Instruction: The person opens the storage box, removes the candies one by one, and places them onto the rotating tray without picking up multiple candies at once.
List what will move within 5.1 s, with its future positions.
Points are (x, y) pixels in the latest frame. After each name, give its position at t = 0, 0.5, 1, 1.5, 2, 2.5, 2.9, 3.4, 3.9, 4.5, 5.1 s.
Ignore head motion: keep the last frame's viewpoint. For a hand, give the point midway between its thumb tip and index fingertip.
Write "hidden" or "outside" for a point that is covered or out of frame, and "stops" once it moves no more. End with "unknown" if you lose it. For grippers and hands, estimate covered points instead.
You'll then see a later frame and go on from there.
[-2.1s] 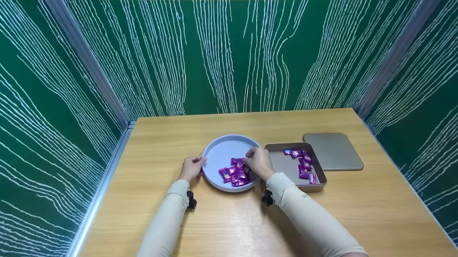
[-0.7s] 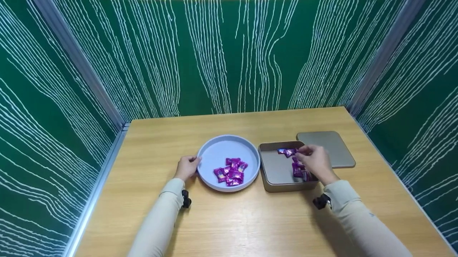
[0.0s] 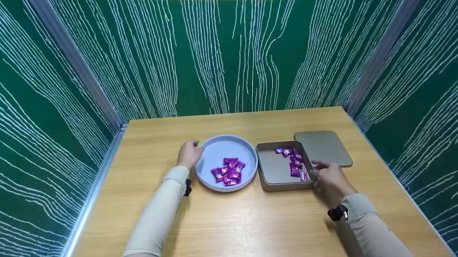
purple wrapped candy: (295, 173) (295, 173) (295, 173) (295, 173) (295, 173) (295, 173) (294, 175) (289, 175) (284, 175) (283, 168) (261, 155)
left hand: (211, 143) (248, 141) (275, 149) (296, 155) (308, 165) (307, 171) (303, 172) (294, 172) (291, 173) (292, 167) (269, 156)

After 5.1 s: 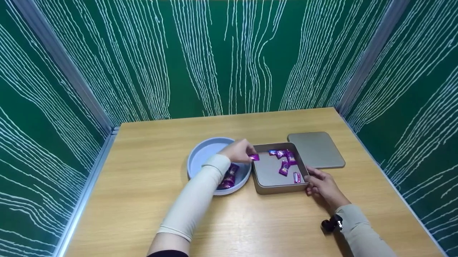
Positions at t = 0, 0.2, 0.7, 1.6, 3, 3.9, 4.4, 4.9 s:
purple wrapped candy: (254, 157) (246, 156) (232, 159) hidden (228, 156) stops
left hand: (262, 158) (254, 157) (241, 160) (252, 155) (292, 168) (292, 175) (289, 176) (285, 167)

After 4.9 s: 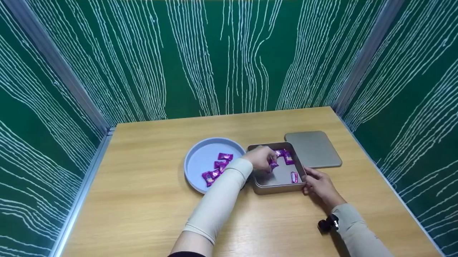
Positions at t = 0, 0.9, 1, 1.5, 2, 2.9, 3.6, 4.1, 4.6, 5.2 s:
purple wrapped candy: (273, 165) (240, 160) (237, 161) (234, 164) (240, 166) stops
pink-purple wrapped candy: (294, 177) (294, 177) (294, 177) (294, 177) (294, 177) (294, 177) (294, 177) (294, 178) (289, 180) (282, 177)
left hand: (282, 167) (247, 164) (245, 165) (241, 165) (246, 159) (281, 152) (299, 169) (303, 179) (297, 180) (294, 181)

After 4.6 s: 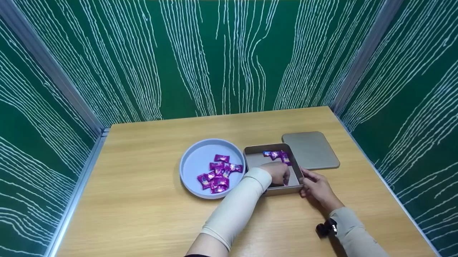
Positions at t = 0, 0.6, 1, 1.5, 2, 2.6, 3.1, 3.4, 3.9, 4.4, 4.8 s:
pink-purple wrapped candy: (286, 182) (279, 179) (274, 177) (268, 174) (254, 162) (233, 163) (228, 165) (227, 166) stops
left hand: (294, 183) (291, 183) (284, 182) (274, 175) (262, 163) (242, 163) (234, 165) (233, 166) (236, 163) (258, 156) (275, 158)

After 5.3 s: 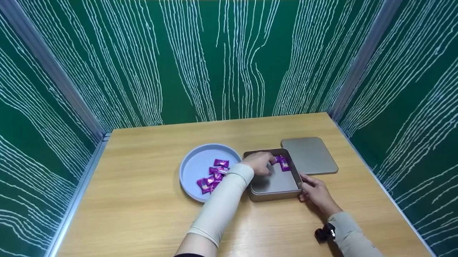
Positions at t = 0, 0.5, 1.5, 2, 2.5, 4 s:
purple wrapped candy: (276, 160) (275, 163) (274, 168) (271, 178) (269, 182) (242, 168)
purple wrapped candy: (284, 164) (284, 164) (284, 174) (284, 178) stops
left hand: (281, 167) (285, 169) (278, 174) (276, 176) (274, 178) (249, 166)

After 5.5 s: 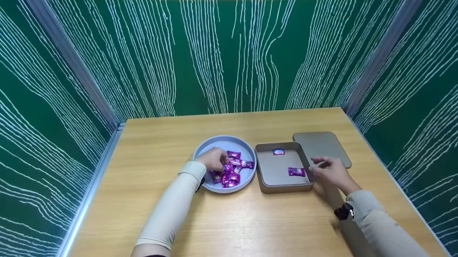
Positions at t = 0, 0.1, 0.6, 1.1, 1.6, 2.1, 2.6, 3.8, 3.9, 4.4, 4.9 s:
purple wrapped candy: (296, 171) (296, 171) (296, 171) (296, 171) (295, 172) (292, 171) (289, 172) (285, 179) (284, 179) (276, 168) (261, 160)
left hand: (233, 167) (232, 167) (229, 157) (203, 150) (205, 157) stops
right hand: (318, 163) (317, 162) (308, 161) (307, 162) (305, 167) (300, 170) (297, 173) (294, 178) (293, 178) (285, 169) (269, 161)

